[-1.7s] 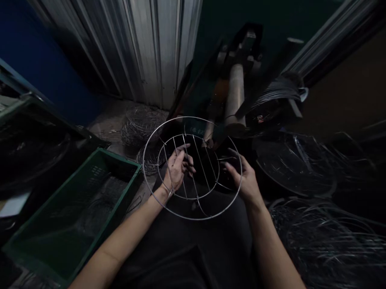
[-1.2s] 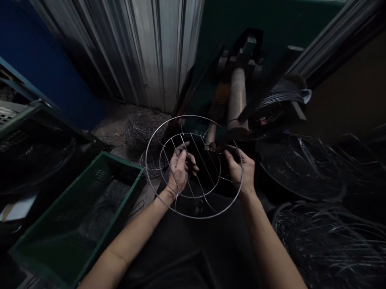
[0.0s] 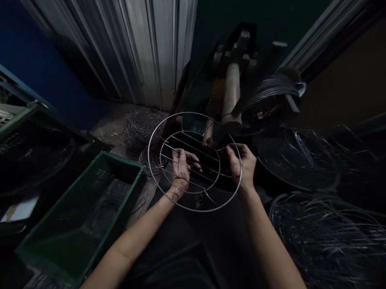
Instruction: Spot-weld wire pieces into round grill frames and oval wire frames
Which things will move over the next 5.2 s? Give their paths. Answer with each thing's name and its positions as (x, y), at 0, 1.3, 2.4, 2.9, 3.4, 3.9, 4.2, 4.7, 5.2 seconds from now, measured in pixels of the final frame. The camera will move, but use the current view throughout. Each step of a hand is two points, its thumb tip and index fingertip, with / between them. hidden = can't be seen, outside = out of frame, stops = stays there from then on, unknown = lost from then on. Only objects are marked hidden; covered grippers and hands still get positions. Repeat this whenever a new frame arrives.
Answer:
round wire grill frame: (194, 162) (192, 159) (187, 153) (190, 158) (188, 155) (190, 152) (188, 152) (191, 153) (189, 162)
left hand: (184, 150)/(186, 153) (191, 153)/(189, 158) (193, 151)/(188, 153) (197, 157)/(190, 159) (194, 155)/(190, 157) (195, 152)/(191, 154) (196, 153)/(191, 154) (186, 147)/(194, 143) (197, 150)/(199, 143)
right hand: (228, 145)/(228, 144) (232, 168)/(230, 159) (224, 142)/(225, 142) (224, 153)/(224, 150) (223, 146)/(224, 146) (222, 143)/(223, 142) (223, 143)/(222, 142) (226, 166)/(229, 158) (227, 160)/(227, 152)

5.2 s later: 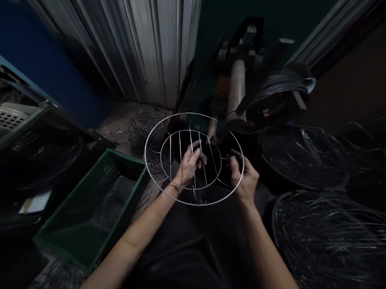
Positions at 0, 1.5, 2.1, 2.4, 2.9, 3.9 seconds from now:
round wire grill frame: (194, 160) (193, 154) (187, 153) (189, 158) (192, 145) (193, 144)
left hand: (201, 148)/(203, 141) (192, 133)/(195, 139) (190, 130)/(194, 138) (188, 134)/(193, 140) (181, 129)/(190, 132) (181, 129)/(188, 131)
right hand: (231, 158)/(231, 151) (231, 144)/(232, 145) (230, 139)/(229, 141) (238, 158)/(235, 153) (229, 141)/(238, 144) (228, 140)/(242, 142)

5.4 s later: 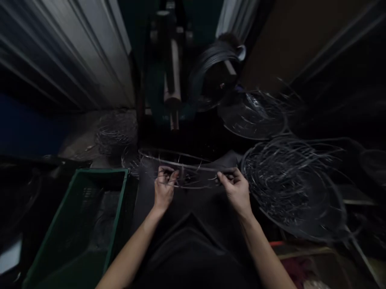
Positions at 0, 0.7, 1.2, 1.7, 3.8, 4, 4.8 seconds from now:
round wire grill frame: (190, 171) (189, 174) (186, 172) (194, 175) (194, 175) (194, 175) (193, 178)
thin wire ring: hidden hidden hidden hidden hidden (217, 162) (202, 161)
left hand: (178, 170)/(173, 172) (184, 180)/(186, 184) (202, 171)/(205, 169) (245, 71)/(243, 53) (179, 184)/(173, 155) (166, 193)/(167, 164) (193, 156)/(194, 157)
right hand: (217, 171)/(222, 172) (218, 59)/(217, 58) (226, 56)/(221, 59) (233, 117)/(227, 113) unknown

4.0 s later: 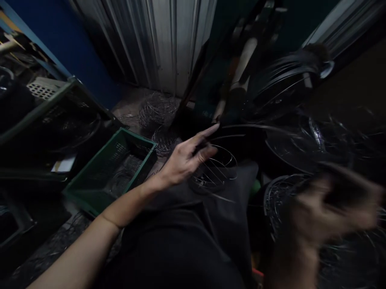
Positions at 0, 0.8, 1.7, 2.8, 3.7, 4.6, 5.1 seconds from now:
round wire grill frame: (214, 169) (212, 171) (213, 156) (212, 137) (214, 133) (210, 159) (214, 165)
thin wire ring: (256, 157) (232, 157) (222, 139) (218, 122) (221, 119) (214, 146) (225, 154)
left hand: (215, 150)/(221, 132) (226, 149)/(225, 151) (211, 136)/(210, 137) (209, 119)/(209, 123) (212, 116)/(212, 119) (198, 139)/(198, 143) (218, 154)/(222, 150)
right hand: (297, 177)/(303, 166) (242, 163)/(237, 157) (237, 148)/(232, 142) (231, 129)/(228, 127) (231, 125)/(229, 124) (235, 153)/(235, 152) (230, 161)/(228, 158)

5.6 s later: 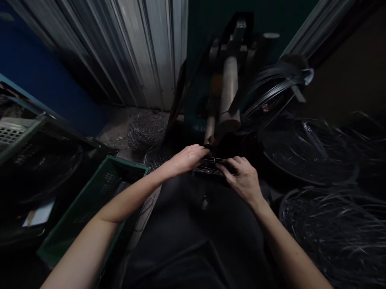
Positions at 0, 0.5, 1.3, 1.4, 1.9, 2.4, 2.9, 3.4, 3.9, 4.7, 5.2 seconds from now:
round wire grill frame: (209, 165) (207, 156) (209, 156) (211, 155) (206, 158) (208, 159) (207, 160) (205, 156) (208, 158) (207, 161) (204, 157)
thin wire ring: (214, 159) (211, 148) (212, 151) (213, 149) (211, 151) (212, 151) (210, 151) (209, 147) (212, 147) (211, 152) (209, 148)
left hand: (206, 160)/(210, 156) (205, 150)/(208, 144) (201, 147)/(203, 142) (198, 147)/(199, 138) (206, 152)/(207, 143) (206, 152)/(207, 146) (205, 153)/(207, 148) (205, 148)/(206, 143) (206, 149)/(206, 143) (208, 152)/(209, 145) (207, 147)/(206, 143)
right hand: (219, 164)/(220, 166) (219, 149)/(219, 152) (237, 157)/(235, 159) (233, 157)/(230, 157) (220, 154)/(217, 154) (221, 152)/(222, 153) (220, 153)/(222, 154) (219, 147)/(220, 147) (229, 149)/(229, 148) (220, 153)/(217, 154) (220, 147)/(218, 147)

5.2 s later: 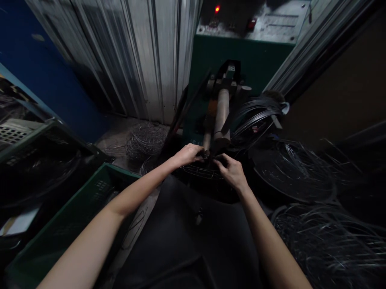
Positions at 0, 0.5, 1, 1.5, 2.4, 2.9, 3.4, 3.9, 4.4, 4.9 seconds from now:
round wire grill frame: (201, 169) (204, 168) (208, 171) (202, 167) (205, 168) (212, 183) (217, 202) (215, 203) (215, 207) (215, 203)
thin wire ring: (205, 161) (208, 161) (211, 162) (206, 162) (209, 162) (214, 175) (220, 196) (219, 200) stops
left hand: (204, 160)/(203, 156) (204, 160)/(204, 156) (204, 160)/(202, 152) (205, 164)/(203, 160) (206, 159)/(202, 156) (203, 177)/(206, 166) (209, 192)/(212, 188) (208, 197)/(212, 190) (205, 200)/(209, 191) (198, 198)/(200, 188)
right hand: (215, 160)/(214, 160) (229, 164)/(229, 162) (222, 167)/(219, 167) (215, 163)/(215, 166) (237, 168)/(234, 167) (225, 184)/(223, 186) (228, 205)/(230, 210) (234, 211)/(235, 215) (241, 220)/(243, 227) (250, 221)/(251, 225)

